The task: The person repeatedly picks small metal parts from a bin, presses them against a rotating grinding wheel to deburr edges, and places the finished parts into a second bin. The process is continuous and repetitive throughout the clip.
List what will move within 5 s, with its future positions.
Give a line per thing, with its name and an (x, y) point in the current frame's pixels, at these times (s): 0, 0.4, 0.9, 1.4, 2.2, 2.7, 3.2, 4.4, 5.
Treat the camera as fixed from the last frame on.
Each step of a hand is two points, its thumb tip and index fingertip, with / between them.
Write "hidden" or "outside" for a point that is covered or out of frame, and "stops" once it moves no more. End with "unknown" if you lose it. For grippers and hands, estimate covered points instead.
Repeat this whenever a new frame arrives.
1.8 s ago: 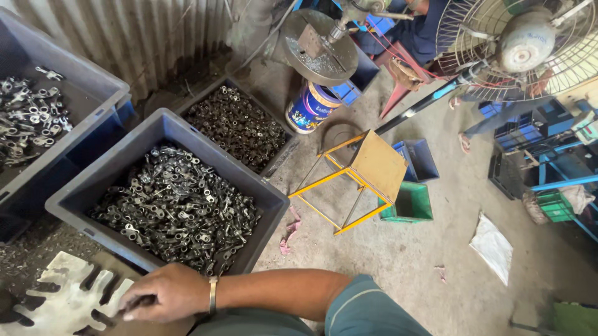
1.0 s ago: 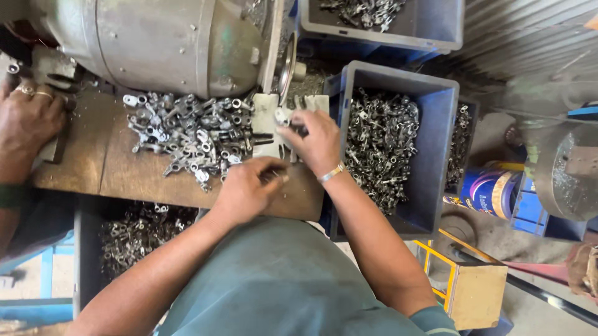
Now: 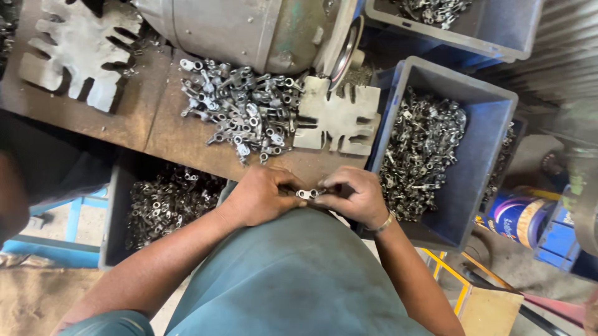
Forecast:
small metal rocker arm: hidden hidden hidden hidden (344, 120) (336, 110) (336, 97) hidden hidden
handful of small metal parts: hidden hidden hidden hidden (299, 146) (290, 175) (292, 178) hidden (281, 133)
left hand: (300, 202)/(302, 186) (255, 135)/(254, 128) (274, 122)/(287, 105) (301, 93)/(298, 94) (316, 151)/(314, 141) (305, 178)/(303, 172) (305, 181)/(304, 176) (239, 81)/(234, 83) (307, 135)/(298, 141)
right hand: (320, 197)/(330, 184) (328, 183)/(333, 179) (322, 183)/(328, 178) (316, 188)/(321, 185) (333, 127)/(348, 115) (323, 115)/(342, 108) (322, 96)/(344, 93) (314, 177)/(320, 173) (313, 158)/(331, 131)

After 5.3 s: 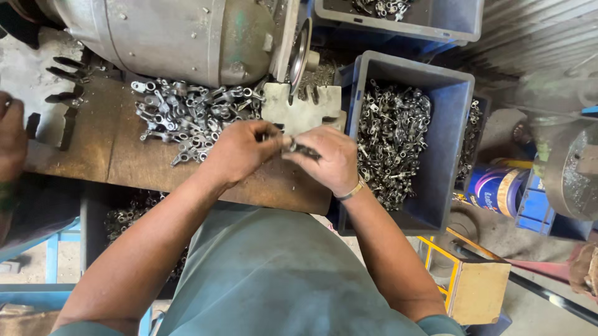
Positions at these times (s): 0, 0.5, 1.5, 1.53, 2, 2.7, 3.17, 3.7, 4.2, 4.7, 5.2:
small metal rocker arm: (297, 147) (297, 110) (288, 181) (286, 184) hidden hidden hidden hidden hidden hidden hidden
small metal rocker arm: hidden hidden hidden hidden (259, 127) (296, 133) (296, 101) (302, 151) (283, 183) hidden hidden
small metal rocker arm: hidden hidden hidden hidden hidden hidden hidden hidden hidden (250, 145) (280, 160)
handful of small metal parts: (263, 136) (272, 172) (260, 183) (259, 184) (224, 181) (266, 137) (261, 174) (255, 173) (257, 178) (221, 209) (251, 181)
left hand: (286, 143)/(278, 143) (288, 178)/(283, 166) (279, 192)/(283, 175) (278, 195)/(281, 179) (219, 181)/(225, 168) (284, 137)/(277, 136) (278, 179)/(274, 170) (277, 176)/(279, 164) (267, 172)/(266, 170) (220, 190)/(223, 193) (254, 163)/(262, 158)
right hand: (284, 151)/(297, 134) (281, 113)/(301, 101) (290, 190)/(303, 171) (289, 193)/(300, 173) (253, 130)/(252, 109) (288, 137)/(302, 125) (281, 100)/(301, 94) (294, 150)/(308, 145) (288, 181)/(297, 173) (236, 149)/(240, 126) (281, 163)/(285, 134)

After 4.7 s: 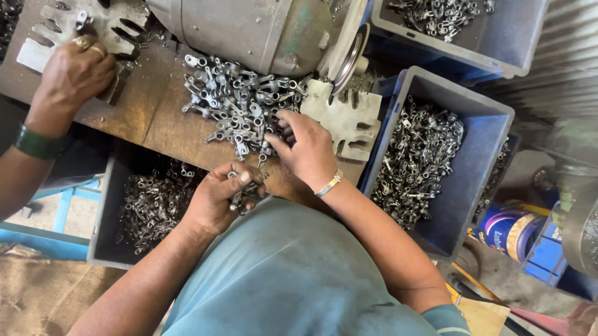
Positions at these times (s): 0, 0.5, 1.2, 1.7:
small metal rocker arm: (283, 136) (310, 156) (332, 120) (334, 102)
handful of small metal parts: (243, 192) (277, 171) (285, 156) (284, 177)
left hand: (246, 174)/(248, 177) (285, 153)/(292, 151) (308, 163)/(306, 159) (298, 177)/(303, 173)
right hand: (269, 138)/(278, 115) (310, 158)/(321, 131) (321, 121)/(340, 113) (321, 100)/(342, 100)

